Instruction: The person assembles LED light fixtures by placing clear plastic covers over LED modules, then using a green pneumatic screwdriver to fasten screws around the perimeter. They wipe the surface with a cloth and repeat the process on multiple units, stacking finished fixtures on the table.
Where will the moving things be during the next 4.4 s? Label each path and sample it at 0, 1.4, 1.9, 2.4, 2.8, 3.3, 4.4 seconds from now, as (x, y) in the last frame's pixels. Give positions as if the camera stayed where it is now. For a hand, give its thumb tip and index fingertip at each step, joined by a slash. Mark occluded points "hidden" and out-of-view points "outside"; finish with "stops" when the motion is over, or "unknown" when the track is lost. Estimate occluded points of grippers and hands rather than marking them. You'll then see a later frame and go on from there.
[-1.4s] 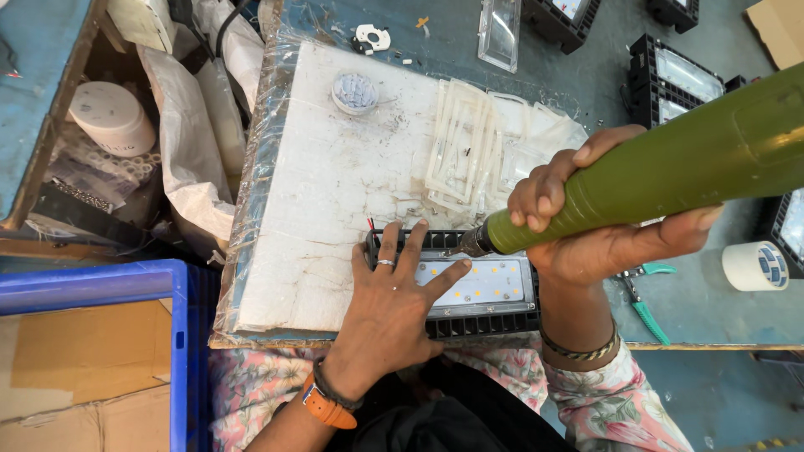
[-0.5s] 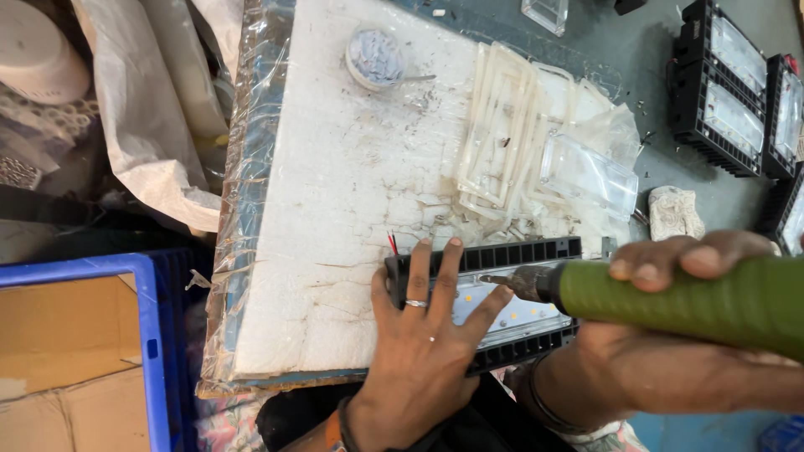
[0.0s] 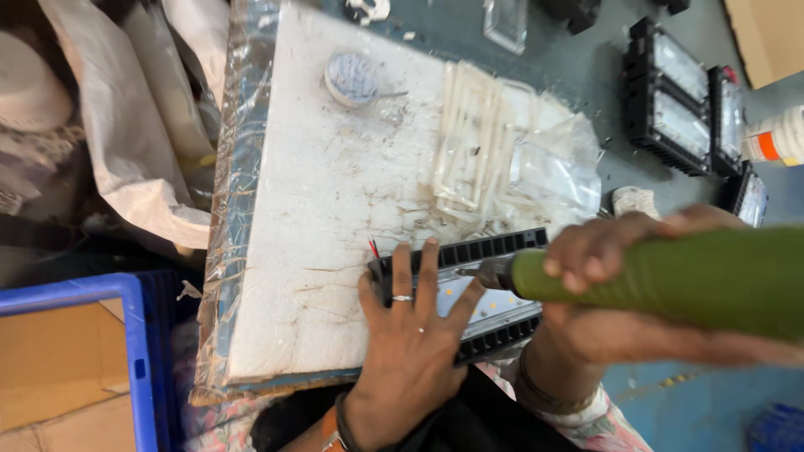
green pneumatic screwdriver: (660, 279) (677, 242) (744, 329) (750, 354) (730, 358) (741, 348) outside
left hand: (472, 364)/(479, 279) (466, 361)/(487, 271) (463, 372)/(486, 286) (451, 374)/(482, 290) (457, 373)/(485, 289) (462, 379)/(484, 279) (514, 359)/(537, 274)
right hand: (796, 371)/(653, 249) (749, 238)/(727, 256) outside/(798, 300) outside/(732, 327) outside/(720, 337) outside/(712, 329) outside/(711, 213)

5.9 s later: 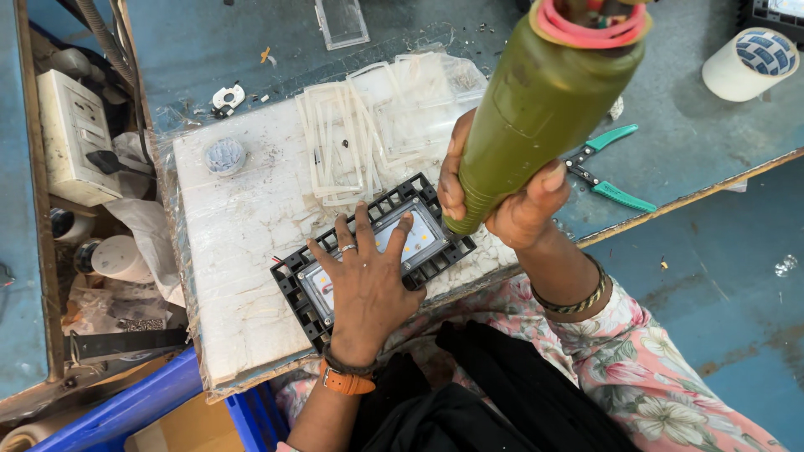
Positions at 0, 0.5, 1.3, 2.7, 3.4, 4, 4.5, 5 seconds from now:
green pneumatic screwdriver: (534, 113) (502, 125) (478, 85) hidden hidden outside stops
black LED light fixture: (373, 261) (370, 261) (371, 262) (455, 276) (691, 140) outside (683, 118) (738, 64)
left hand: (418, 292)/(407, 211) (420, 291)/(405, 210) (417, 292)/(404, 213) (431, 344)/(477, 275) (399, 301)/(387, 238) (472, 204)/(473, 166) (496, 178)/(493, 171) (498, 179)/(495, 169)
right hand: (574, 177)/(458, 154) (505, 202)/(447, 139) (524, 123)/(435, 117) (545, 253)/(488, 209) (737, 204)/(698, 170) (800, 221)/outside (761, 156)/(737, 142) (802, 84)/outside

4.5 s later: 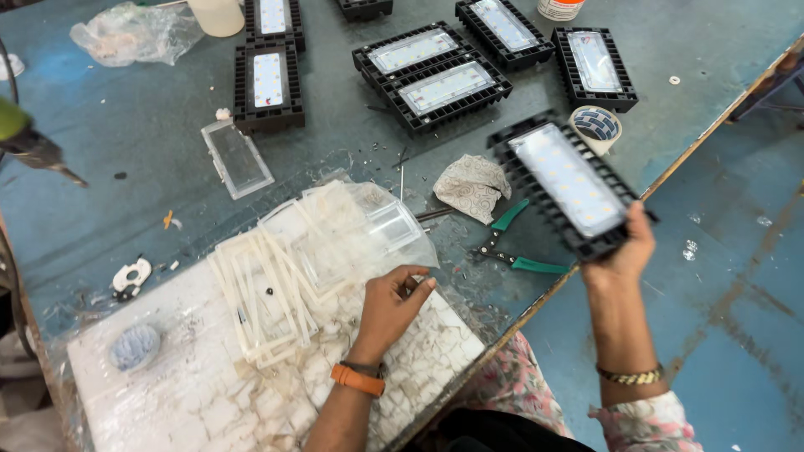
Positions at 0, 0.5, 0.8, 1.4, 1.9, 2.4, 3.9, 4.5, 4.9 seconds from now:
black LED light fixture: (568, 182) (591, 136) (624, 23) (605, 38) (599, 36) (596, 59) stops
black LED light fixture: (268, 83) (268, 83) (268, 83) (268, 83) (268, 83) (268, 83) (408, 186) (326, 395) (325, 403)
small dark metal bit: (408, 288) (411, 286) (407, 286) (408, 288) (409, 289) (411, 287) hidden (406, 307) (406, 307)
left hand: (430, 282)/(425, 272) (432, 283)/(426, 272) (426, 284)/(422, 275) (421, 289)/(416, 280) (425, 288)/(420, 277) (431, 283)/(425, 273) (407, 296)/(384, 267) outside/(262, 439) (226, 439)/(249, 421)
right hand: (638, 203)/(616, 192) (642, 146)/(643, 136) (612, 60)/(635, 17) (582, 87)/(583, 47) (564, 95)/(586, 37) (426, 78)/(433, 17) (456, 206)/(441, 203) outside/(365, 429) outside

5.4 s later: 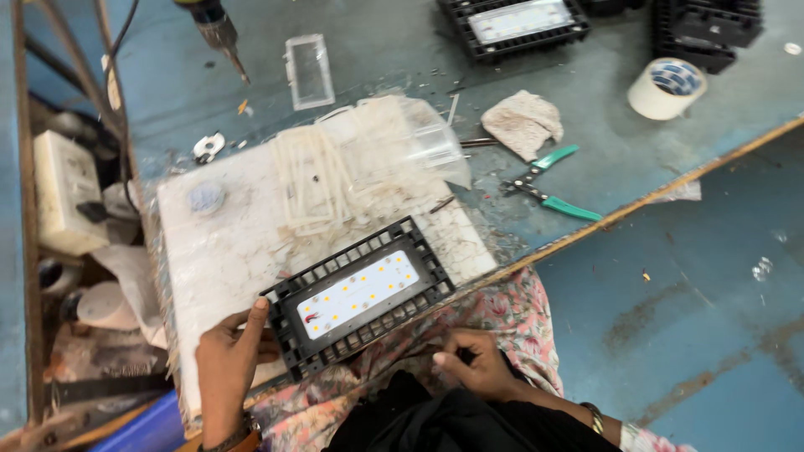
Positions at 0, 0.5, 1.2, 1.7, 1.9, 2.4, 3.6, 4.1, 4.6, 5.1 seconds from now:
black LED light fixture: (358, 296) (368, 297) (370, 295) (367, 295) (368, 295) (368, 298) (375, 301) (365, 294) stops
clear plastic cover: (417, 157) (417, 157) (417, 157) (417, 157) (417, 157) (412, 157) (395, 285) (398, 331) (403, 316) (385, 238)
left hand: (255, 305)/(259, 320) (278, 328)/(269, 329) (359, 360)/(290, 293) (355, 356)/(286, 292) (349, 354)/(280, 289) (336, 344)/(281, 287) (330, 351)/(285, 292) (353, 368)/(325, 321) (382, 334)/(404, 329) (439, 271)/(429, 248)
right hand: (439, 354)/(450, 361) (497, 291)/(496, 308) (487, 280)/(486, 258) (467, 269)/(462, 253) (448, 177)/(453, 152) (443, 171)/(413, 129) (446, 294)/(413, 249) (455, 333)/(423, 294) (460, 303)/(424, 254) (402, 272)/(397, 206)

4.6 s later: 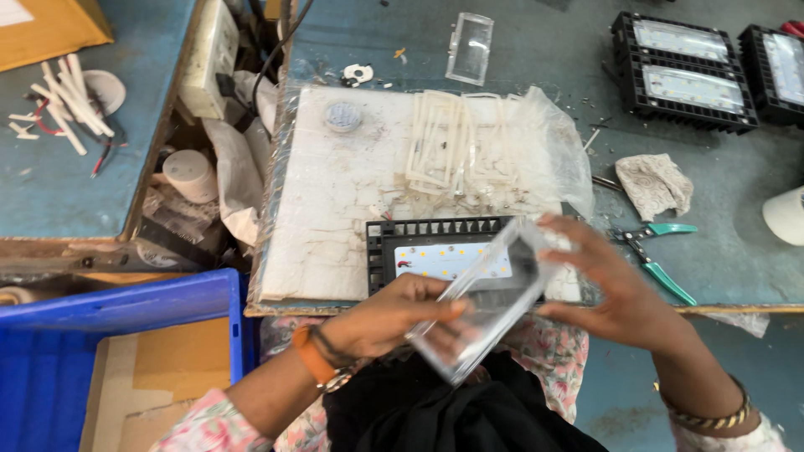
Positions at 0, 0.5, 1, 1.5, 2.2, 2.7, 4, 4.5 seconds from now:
black LED light fixture: (450, 261) (450, 261) (450, 261) (450, 261) (440, 264) (438, 262) (443, 271) (435, 268)
clear plastic cover: (484, 299) (486, 224) (482, 227) (444, 267) (431, 254) (428, 250) (430, 248) (441, 255)
left hand: (461, 305)/(473, 311) (527, 275)/(526, 251) (435, 338)/(444, 311) (344, 281)/(338, 260) (394, 299)/(377, 251) (402, 314)/(394, 262) (405, 313)/(392, 275) (406, 318)/(386, 273)
right hand: (540, 312)/(539, 254) (495, 260)/(518, 201) (504, 265)/(500, 203) (470, 293)/(451, 241) (460, 295)/(445, 245) (461, 295)/(447, 246) (458, 305)/(455, 243) (482, 292)/(493, 224)

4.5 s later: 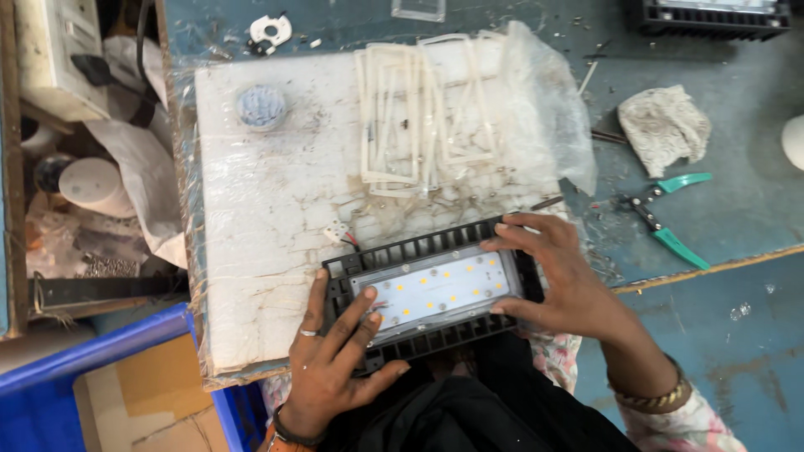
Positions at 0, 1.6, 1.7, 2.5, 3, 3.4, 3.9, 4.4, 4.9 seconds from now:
green pneumatic screwdriver: hidden outside outside outside outside outside (775, 112) (697, 104) (758, 100)
black LED light fixture: (430, 294) (447, 279) (447, 279) (435, 277) (433, 275) (434, 277) stops
clear plastic cover: (436, 293) (445, 269) stops
left hand: (408, 363)/(373, 316) (461, 328)/(464, 274) (454, 314)/(461, 270) (454, 308)/(460, 266) (452, 306)/(458, 267) (452, 307)/(458, 270) (451, 310)/(457, 269) (455, 308)/(470, 267) (454, 316)/(468, 270)
right hand: (490, 316)/(492, 233) outside outside outside/(687, 72) outside/(677, 93) outside/(666, 110) (764, 210)/(648, 103) (700, 187)/(604, 90) (758, 196)/(648, 85)

